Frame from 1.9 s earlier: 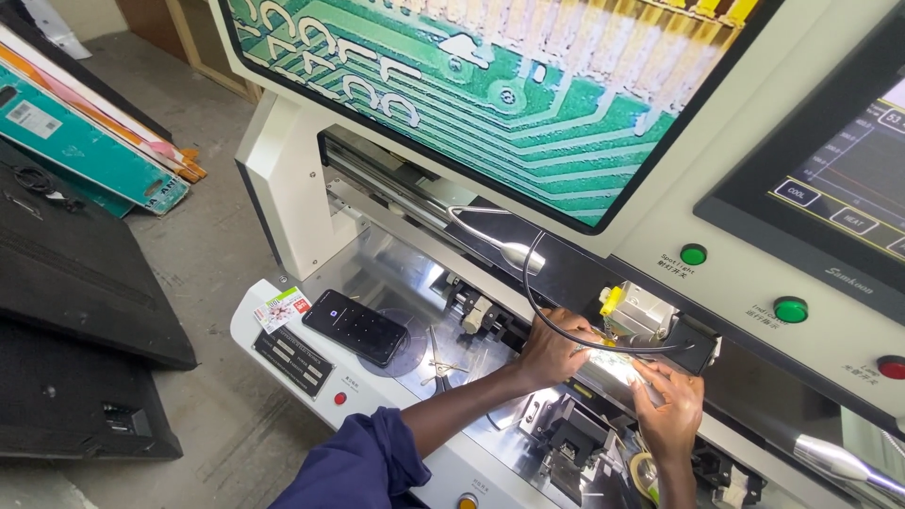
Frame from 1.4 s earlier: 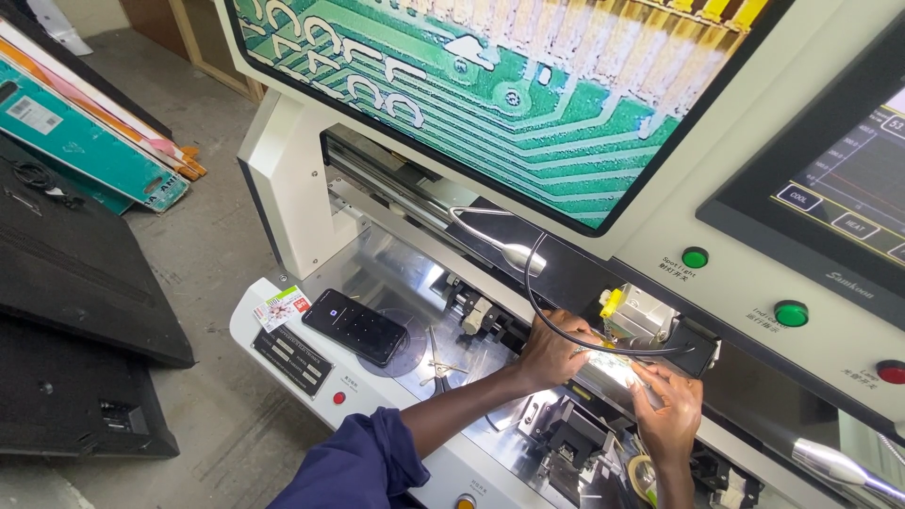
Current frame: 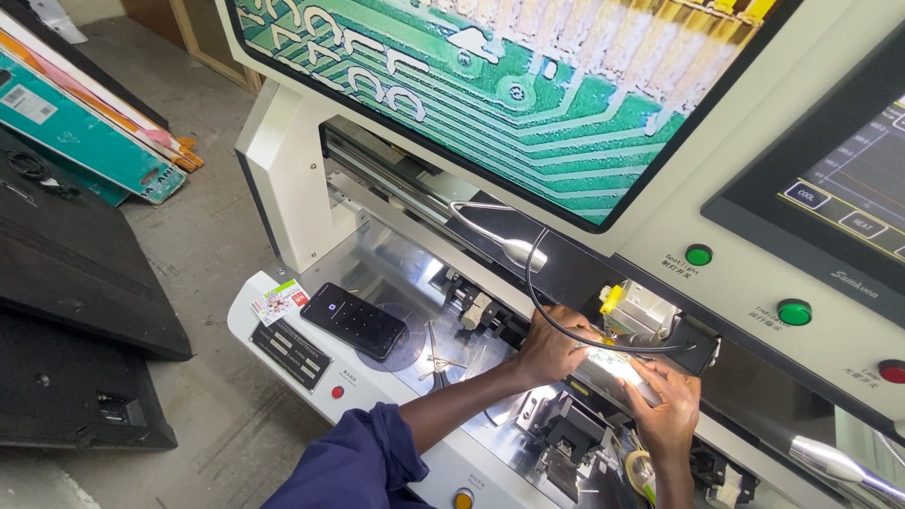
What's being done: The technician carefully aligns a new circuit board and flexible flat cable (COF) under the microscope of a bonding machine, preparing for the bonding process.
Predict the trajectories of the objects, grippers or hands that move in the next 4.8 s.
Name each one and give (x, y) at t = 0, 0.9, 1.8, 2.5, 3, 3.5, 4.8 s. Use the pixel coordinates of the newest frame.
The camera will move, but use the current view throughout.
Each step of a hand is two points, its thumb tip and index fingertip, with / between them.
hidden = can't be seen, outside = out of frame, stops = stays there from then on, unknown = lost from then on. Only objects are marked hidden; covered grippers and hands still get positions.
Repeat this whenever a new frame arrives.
left hand: (586, 349)/(598, 334) (585, 349)/(597, 335) (586, 348)/(597, 334) (586, 349)/(597, 335) (580, 354)/(594, 333) (582, 355)/(594, 334) (584, 376)/(596, 352)
right hand: (621, 383)/(639, 363) (620, 384)/(640, 361) (623, 384)/(639, 362) (624, 384)/(638, 364) (625, 384)/(639, 365) (622, 386)/(637, 364) (632, 399)/(647, 381)

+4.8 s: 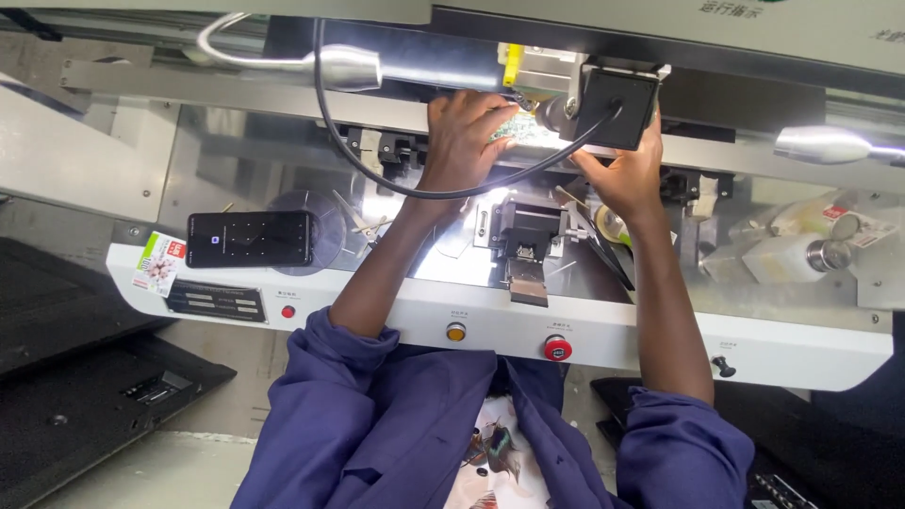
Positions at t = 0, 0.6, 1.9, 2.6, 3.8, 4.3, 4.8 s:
green circuit board: (526, 131) (526, 134) (539, 113) (540, 110) (541, 110) stops
left hand: (514, 144)/(516, 108) (513, 143)/(515, 116) (505, 121)/(510, 91) stops
right hand: (572, 144)/(584, 113) (576, 145)/(578, 144) (565, 131)/(572, 98) stops

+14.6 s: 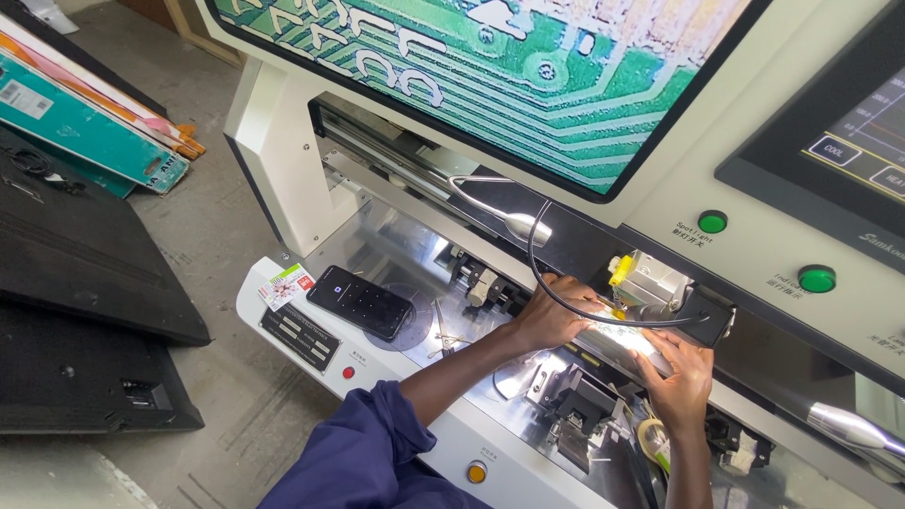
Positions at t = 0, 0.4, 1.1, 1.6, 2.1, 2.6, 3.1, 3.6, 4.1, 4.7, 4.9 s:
green circuit board: (621, 332) (620, 332) (617, 331) (608, 327) (615, 336) (606, 338) (603, 341) stops
right hand: (636, 355)/(649, 333) (647, 358)/(660, 338) (679, 356)/(681, 347) (637, 312)/(655, 308) (665, 361)/(668, 357) (644, 368)/(640, 377) (623, 353)/(628, 343) (618, 355)/(638, 338) (613, 356)/(613, 357) (611, 346)/(605, 337) (613, 347)/(606, 337)

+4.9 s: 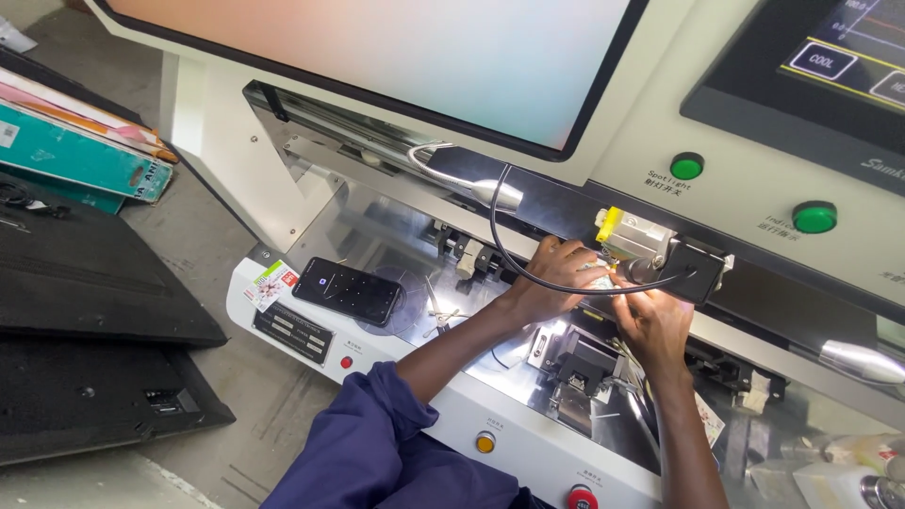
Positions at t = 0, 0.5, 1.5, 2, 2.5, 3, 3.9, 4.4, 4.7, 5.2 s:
left hand: (591, 284)/(607, 271) (598, 292)/(610, 276) (593, 292)/(609, 277) (597, 290)/(609, 272) (590, 259)/(604, 244) (590, 259)/(601, 244) (596, 265)/(600, 247) stops
right hand: (621, 295)/(613, 286) (624, 303)/(627, 312) (662, 304)/(654, 310) (672, 302)/(658, 309) (689, 300)/(673, 294) (705, 308)/(715, 289) (664, 280)/(670, 292) stops

